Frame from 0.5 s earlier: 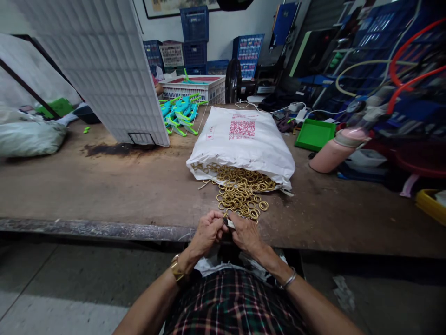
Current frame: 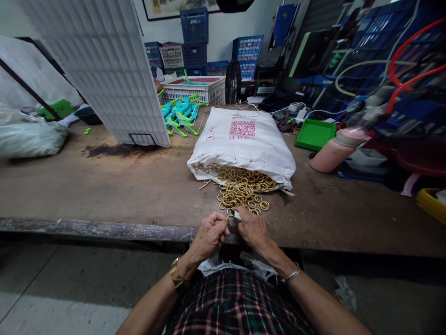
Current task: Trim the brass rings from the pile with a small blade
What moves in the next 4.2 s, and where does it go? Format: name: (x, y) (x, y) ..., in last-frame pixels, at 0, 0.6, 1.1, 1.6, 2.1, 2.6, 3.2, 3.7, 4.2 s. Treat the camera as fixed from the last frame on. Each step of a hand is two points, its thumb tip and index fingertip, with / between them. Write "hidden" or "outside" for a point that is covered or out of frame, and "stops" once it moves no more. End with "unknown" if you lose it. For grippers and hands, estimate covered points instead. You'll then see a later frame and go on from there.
small metal blade: (237, 216) (240, 216) (235, 216) (230, 219) (232, 215) (231, 221) (231, 217) (232, 221) (229, 222)
small bunch of brass rings: (228, 218) (227, 219) (223, 222) (221, 220) (221, 223) (219, 223) (221, 224) (215, 226) (218, 227)
left hand: (228, 219)/(226, 225) (225, 219)/(224, 225) (220, 213)/(220, 222) (222, 217)/(219, 220) (223, 220)/(222, 221) (220, 219)/(218, 222) (219, 217)/(219, 222) (218, 217)/(217, 219) (219, 224)/(217, 220)
right hand: (243, 221)/(236, 216) (234, 215)/(232, 220) (225, 215)/(226, 222) (224, 217)/(226, 226) (224, 217)/(227, 226) (223, 219)/(224, 226) (223, 216)/(226, 223) (223, 219)/(224, 226) (220, 222)/(223, 227)

